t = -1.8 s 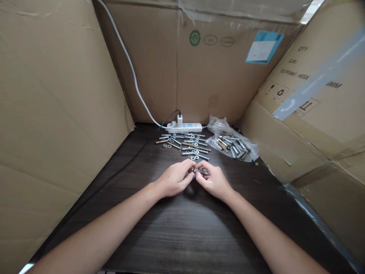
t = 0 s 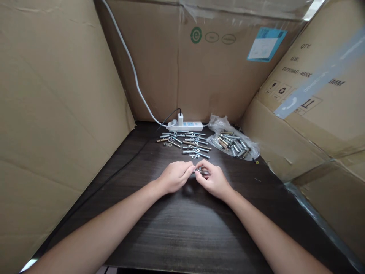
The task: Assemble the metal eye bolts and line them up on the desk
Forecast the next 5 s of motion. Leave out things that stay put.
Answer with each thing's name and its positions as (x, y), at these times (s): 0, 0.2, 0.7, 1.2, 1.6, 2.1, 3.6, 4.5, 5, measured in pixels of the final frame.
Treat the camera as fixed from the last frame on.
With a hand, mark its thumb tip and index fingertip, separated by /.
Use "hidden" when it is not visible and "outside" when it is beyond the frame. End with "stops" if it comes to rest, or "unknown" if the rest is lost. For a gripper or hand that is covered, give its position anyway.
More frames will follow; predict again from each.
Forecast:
left hand: (195, 168)/(191, 176) (193, 167)/(195, 168) (194, 169)/(195, 173) (192, 168)/(198, 169) (192, 167)/(195, 168) (193, 168)/(196, 169) (193, 169)/(196, 172) (193, 170)/(193, 177) (192, 170)/(197, 171)

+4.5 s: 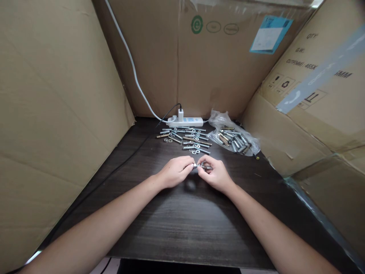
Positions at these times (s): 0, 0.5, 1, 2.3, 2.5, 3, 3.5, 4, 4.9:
brass-tinted sleeve bolt: (203, 167) (203, 166) (203, 165) (200, 165) (199, 165) (199, 165) (199, 164) (199, 168) (187, 157)
left hand: (194, 165)/(193, 172) (192, 165)/(197, 166) (195, 166)/(194, 170) (194, 161)/(194, 167) (194, 161)/(194, 168) (192, 162)/(190, 169) (195, 161)/(192, 167) (200, 168)/(197, 173) (162, 148)/(161, 147)
right hand: (198, 169)/(199, 168) (198, 169)/(198, 167) (198, 169)/(199, 167) (196, 168)/(191, 162) (195, 168)/(190, 163) (197, 167)/(196, 167) (197, 168)/(198, 168) (197, 173)/(194, 162) (189, 160)/(185, 155)

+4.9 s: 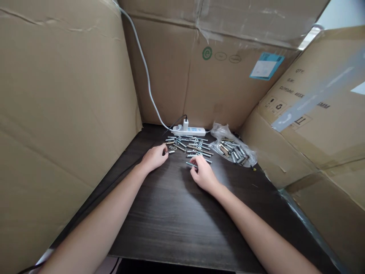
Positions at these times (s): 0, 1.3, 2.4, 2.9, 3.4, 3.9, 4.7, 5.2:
brass-tinted sleeve bolt: (192, 165) (174, 150) hidden hidden hidden hidden hidden hidden
silver sleeve bolt: hidden hidden hidden hidden hidden hidden (238, 159) (210, 163)
left hand: (168, 155)/(168, 154) (168, 151)/(169, 149) (168, 151)/(173, 149) (166, 151)/(169, 149) (168, 151)/(170, 150) (170, 153)/(173, 153) (171, 154)/(175, 154) (196, 171)/(196, 166)
right hand: (194, 168)/(190, 163) (178, 152)/(175, 150) (217, 164)/(215, 162) (217, 165)/(215, 165) (228, 160)/(225, 159) (250, 162)/(247, 159) (235, 159)/(238, 165) (217, 159)/(218, 168)

